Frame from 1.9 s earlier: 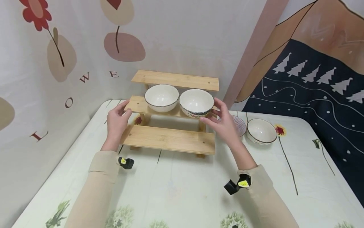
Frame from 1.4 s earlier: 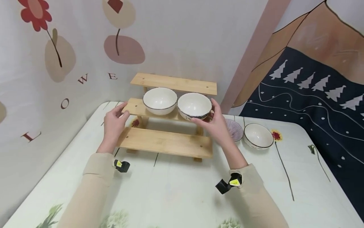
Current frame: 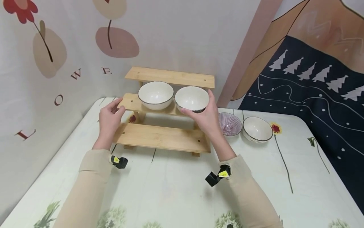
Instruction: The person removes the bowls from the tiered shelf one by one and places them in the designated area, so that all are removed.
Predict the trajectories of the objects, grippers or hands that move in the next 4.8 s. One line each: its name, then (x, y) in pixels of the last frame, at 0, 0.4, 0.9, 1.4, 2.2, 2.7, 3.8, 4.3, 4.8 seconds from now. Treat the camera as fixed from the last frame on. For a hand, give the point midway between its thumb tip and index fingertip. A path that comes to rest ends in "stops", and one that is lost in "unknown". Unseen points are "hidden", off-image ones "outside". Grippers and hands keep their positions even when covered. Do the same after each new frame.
white bowl with dark patterned band: (192, 99) (197, 101) (204, 106) (212, 115) (227, 128) (230, 136) (229, 150) stops
right hand: (191, 98) (197, 100) (204, 106) (212, 115) (227, 128) (231, 137) (229, 151) stops

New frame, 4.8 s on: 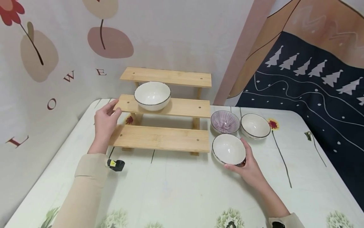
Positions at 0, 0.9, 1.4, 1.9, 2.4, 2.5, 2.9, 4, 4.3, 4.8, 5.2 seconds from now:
right hand: (230, 151) (233, 145) (233, 135) (227, 129) (218, 123) (216, 122) (205, 114) (164, 99) (159, 97) (154, 94) (153, 92)

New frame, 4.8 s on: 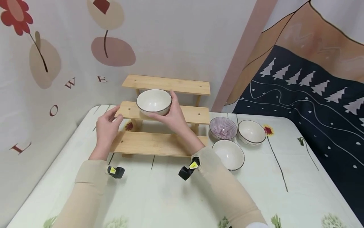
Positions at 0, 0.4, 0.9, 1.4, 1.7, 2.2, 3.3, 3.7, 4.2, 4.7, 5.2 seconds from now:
white bowl with thin dark rim: (154, 103) (154, 102) (154, 103) (162, 104) (171, 107) (186, 111) (224, 128) (238, 135) (248, 142) (254, 149) (259, 150)
right hand: (156, 101) (155, 99) (153, 100) (161, 102) (170, 105) (185, 110) (226, 128) (240, 135) (250, 142) (256, 150) (260, 153)

